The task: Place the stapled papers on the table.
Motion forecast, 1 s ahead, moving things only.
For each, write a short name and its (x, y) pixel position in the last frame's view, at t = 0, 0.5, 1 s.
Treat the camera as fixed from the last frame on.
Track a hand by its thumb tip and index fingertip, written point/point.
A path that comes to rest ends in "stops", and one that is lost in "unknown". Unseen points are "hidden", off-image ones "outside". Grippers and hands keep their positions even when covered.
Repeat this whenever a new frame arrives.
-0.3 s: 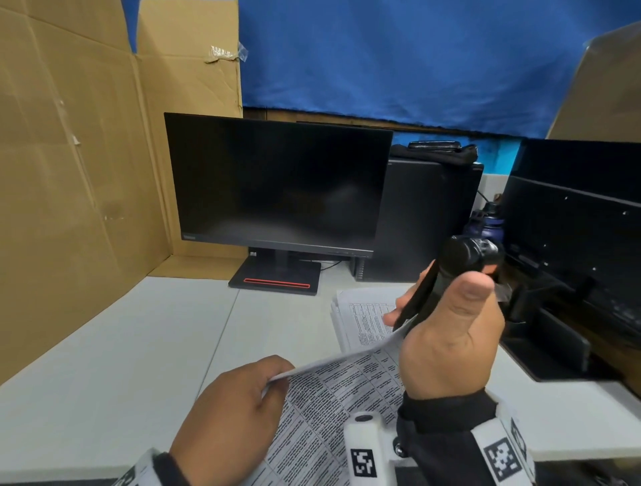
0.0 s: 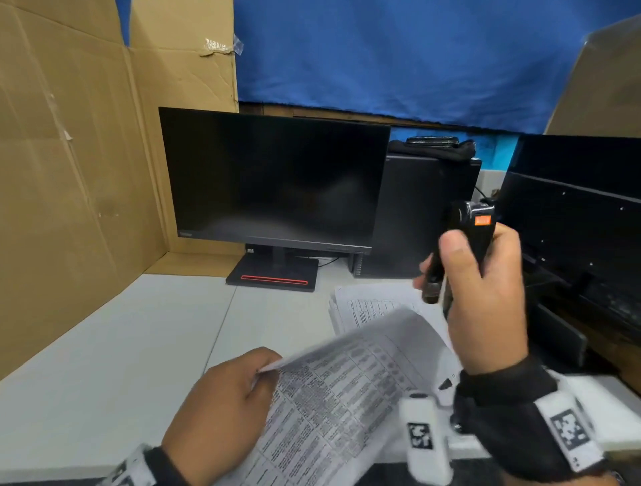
stapled printed papers: (335, 401) (297, 340) (369, 358)
large black stapler: (463, 246) (513, 356) hidden
small black staple remover: (446, 384) (446, 384) (478, 356)
left hand: (276, 365)/(286, 378) (246, 361)/(265, 342) (310, 369)/(331, 353)
right hand: (452, 227)/(450, 237) (494, 356)/(515, 370) (452, 349)/(459, 349)

